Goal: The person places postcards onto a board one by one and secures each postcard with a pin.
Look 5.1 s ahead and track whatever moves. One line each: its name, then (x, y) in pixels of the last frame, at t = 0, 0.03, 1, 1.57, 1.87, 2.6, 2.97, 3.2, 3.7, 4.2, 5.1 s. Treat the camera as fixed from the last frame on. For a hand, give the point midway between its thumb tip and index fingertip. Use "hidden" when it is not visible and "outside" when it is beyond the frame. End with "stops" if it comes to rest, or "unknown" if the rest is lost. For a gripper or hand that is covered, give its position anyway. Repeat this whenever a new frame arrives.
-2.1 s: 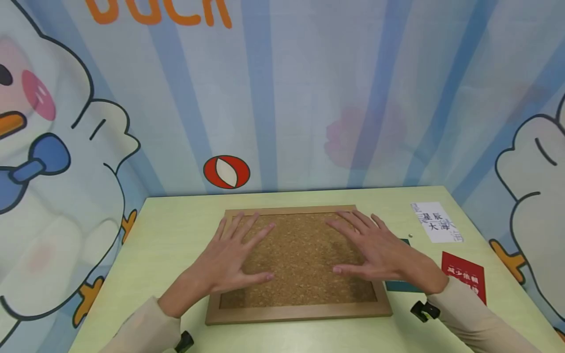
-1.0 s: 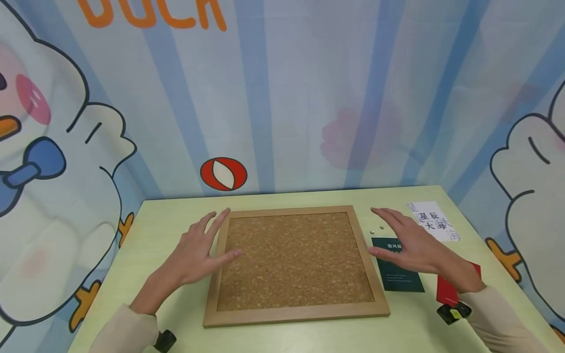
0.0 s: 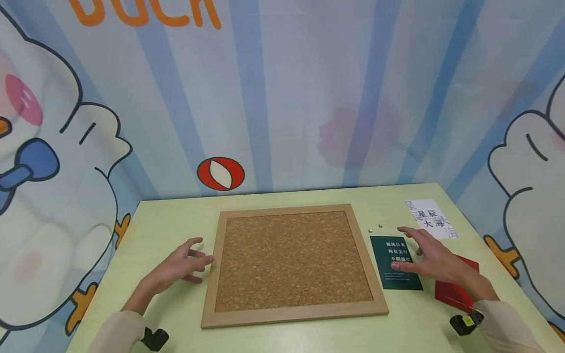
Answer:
dark green postcard: (395, 263) (395, 263) (395, 263) (396, 263) (397, 265) (399, 257) (395, 248) (388, 242) (360, 229) (333, 233) (281, 257)
left hand: (214, 243) (214, 243) (220, 252) stops
right hand: (385, 241) (385, 241) (378, 245) (378, 246) (379, 248) (381, 240) (376, 232) (369, 226) (345, 215) (321, 217) (273, 238)

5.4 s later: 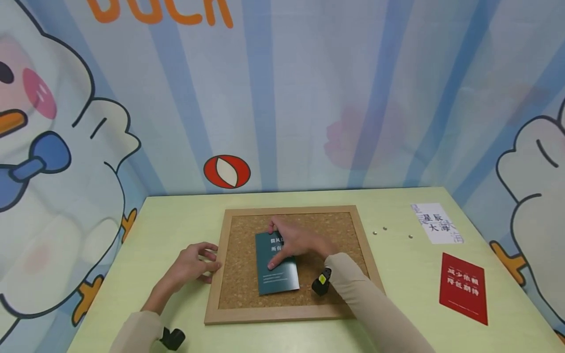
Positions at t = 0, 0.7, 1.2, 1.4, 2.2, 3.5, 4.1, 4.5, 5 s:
dark green postcard: (277, 263) (270, 273) stops
left hand: (224, 251) (225, 251) (225, 251) (225, 251) (236, 252) (242, 263) (249, 255) (258, 260) (258, 262)
right hand: (269, 243) (264, 253) (264, 258) (264, 259) (265, 258) (266, 256) (302, 226) (337, 218) (368, 228)

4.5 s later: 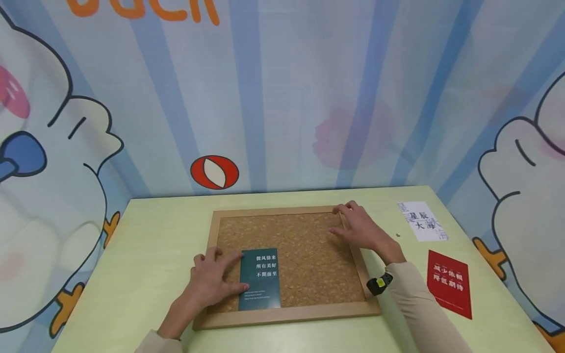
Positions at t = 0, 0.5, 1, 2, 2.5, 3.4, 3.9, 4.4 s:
small metal pushpin: (363, 232) (363, 232) (364, 233) (328, 221) (303, 226) (262, 250) stops
right hand: (326, 218) (357, 227) (357, 229) (323, 217) (301, 223) (264, 245) stops

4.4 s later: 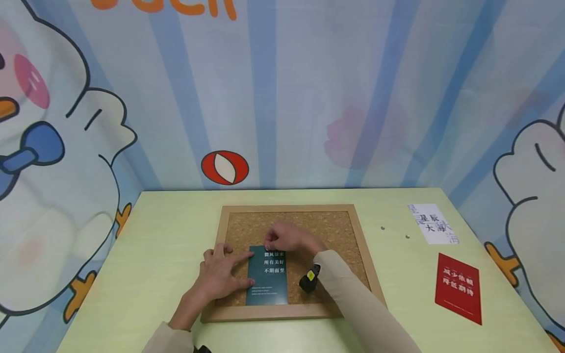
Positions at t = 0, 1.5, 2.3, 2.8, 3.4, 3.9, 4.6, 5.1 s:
right hand: (267, 242) (267, 240) (268, 241) (268, 241) (268, 241) (270, 238) (309, 237) (357, 242)

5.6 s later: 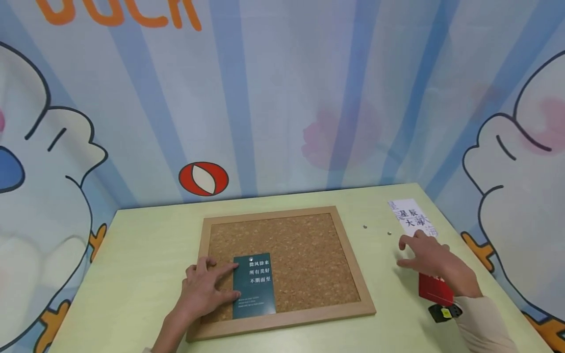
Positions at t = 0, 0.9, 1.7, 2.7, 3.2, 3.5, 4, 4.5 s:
red postcard: (439, 281) (439, 281) (443, 279) (438, 267) (403, 247) (372, 238) (335, 236) (308, 239)

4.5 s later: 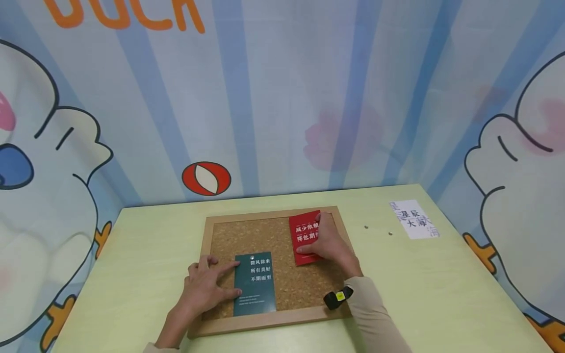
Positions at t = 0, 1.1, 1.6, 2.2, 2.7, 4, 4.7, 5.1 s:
red postcard: (308, 238) (289, 240) stops
left hand: (243, 268) (242, 268) (243, 268) (243, 268) (243, 268) (268, 223) stops
right hand: (305, 227) (287, 232) stops

